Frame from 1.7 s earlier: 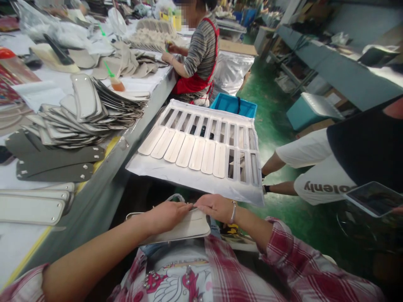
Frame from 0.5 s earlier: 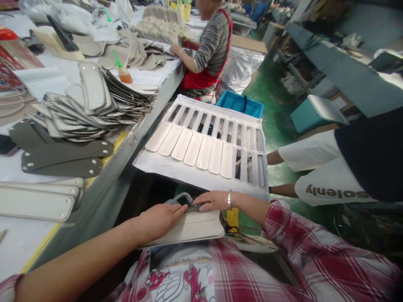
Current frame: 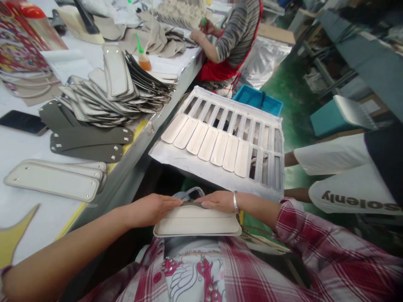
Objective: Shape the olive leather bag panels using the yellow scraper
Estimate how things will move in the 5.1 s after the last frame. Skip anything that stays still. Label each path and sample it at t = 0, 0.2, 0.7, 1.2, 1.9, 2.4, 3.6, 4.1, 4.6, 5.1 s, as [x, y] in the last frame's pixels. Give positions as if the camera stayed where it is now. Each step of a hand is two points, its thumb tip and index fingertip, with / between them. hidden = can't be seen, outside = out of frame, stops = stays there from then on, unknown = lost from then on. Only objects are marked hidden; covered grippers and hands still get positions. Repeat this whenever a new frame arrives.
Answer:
olive leather bag with cream base: [196, 222] [196, 222] [198, 223] [206, 220] [189, 226] [190, 226] [186, 219] [199, 214] [199, 212] [194, 216]
left hand: [171, 210]/[185, 204] [169, 213]/[183, 204] [159, 216]/[176, 205] [169, 220]/[181, 208] [228, 236]/[221, 238] [227, 240]/[220, 242] [219, 233]/[219, 228] [207, 226]/[202, 230] [199, 224]/[197, 224] [180, 225]/[178, 227]
right hand: [202, 204]/[193, 202] [191, 204]/[183, 202] [174, 206]/[168, 203] [217, 207]/[208, 202] [236, 238]/[228, 244] [239, 240]/[239, 239] [229, 225]/[222, 238] [221, 225]/[214, 235] [208, 221]/[199, 235] [195, 220]/[187, 234]

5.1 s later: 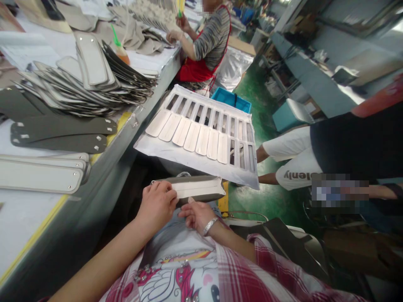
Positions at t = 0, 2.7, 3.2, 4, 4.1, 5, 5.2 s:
olive leather bag with cream base: [188, 190] [205, 192] [196, 191] [187, 191] stops
yellow forked scraper: hidden hidden [241, 179] [221, 166] [222, 169] [231, 181] [231, 182]
left hand: [177, 197]/[175, 200] [249, 201]/[254, 186] [222, 181]/[224, 179] [215, 166]/[221, 186] unknown

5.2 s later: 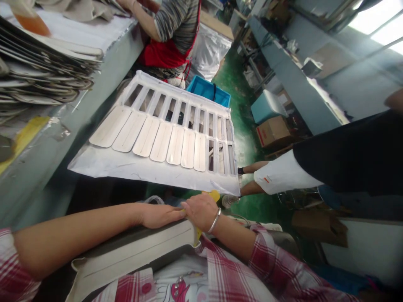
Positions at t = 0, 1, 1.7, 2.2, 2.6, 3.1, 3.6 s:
olive leather bag with cream base: [137, 252] [147, 266] [131, 261] [131, 258] [129, 259] [129, 257] [125, 257]
yellow forked scraper: [198, 232] [219, 245] [210, 253] [206, 247] [204, 243] [199, 242] [235, 258]
left hand: [185, 215]/[188, 221] [200, 245]/[192, 213] [189, 250]/[199, 212] [184, 247]/[197, 208] [183, 246]/[198, 208] [178, 248]/[199, 212] [186, 259]/[189, 213]
right hand: [182, 206]/[189, 213] [216, 247]/[209, 255] [211, 256]/[207, 246] unknown

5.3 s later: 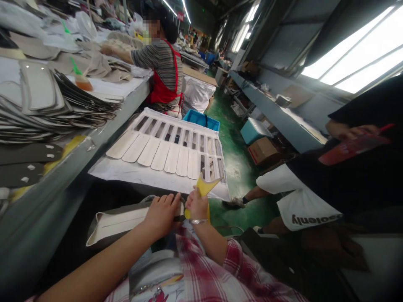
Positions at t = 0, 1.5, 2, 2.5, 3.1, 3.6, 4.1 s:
olive leather bag with cream base: [133, 221] [136, 220] [134, 223] [128, 219] [125, 218] [154, 215] [177, 213]
yellow forked scraper: [201, 190] [200, 182] [203, 188] [206, 194] [194, 202] [186, 196] [198, 211]

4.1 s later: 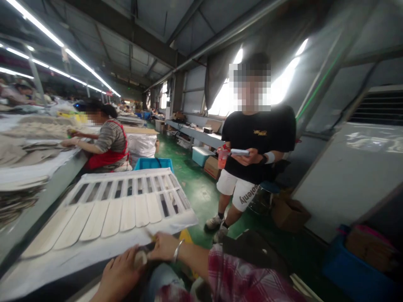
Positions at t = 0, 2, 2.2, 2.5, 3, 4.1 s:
olive leather bag with cream base: [140, 260] [81, 293] outside [80, 301] [80, 300] [93, 294]
yellow forked scraper: [150, 237] [145, 223] [155, 221] [145, 241] [153, 232] [73, 282]
left hand: [138, 263]/[142, 246] [144, 263]/[139, 239] [145, 267]/[139, 239] [144, 268]/[138, 240] [146, 265]/[141, 238] outside/[45, 294]
right hand: [161, 225]/[167, 221] [139, 224]/[138, 228] [142, 229]/[145, 229] [148, 253]/[149, 246] [147, 245]/[150, 242] [51, 282]/[75, 267]

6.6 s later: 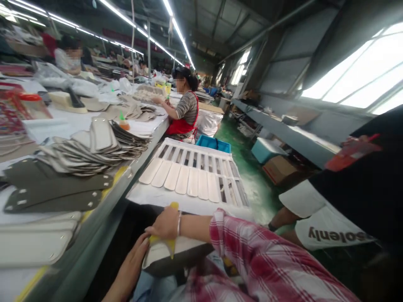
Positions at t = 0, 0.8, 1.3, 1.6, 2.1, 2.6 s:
olive leather bag with cream base: [179, 252] [173, 262] [184, 253] [182, 254] [183, 246] [183, 240]
yellow forked scraper: [169, 241] [202, 253] [169, 291] outside outside [145, 288]
left hand: [148, 241]/[152, 232] [150, 239]/[156, 235] [133, 250]/[149, 236] [124, 251]/[148, 236] [127, 248]/[148, 234] [136, 240]/[150, 232]
right hand: [147, 234]/[157, 234] [198, 254]/[197, 254] unknown

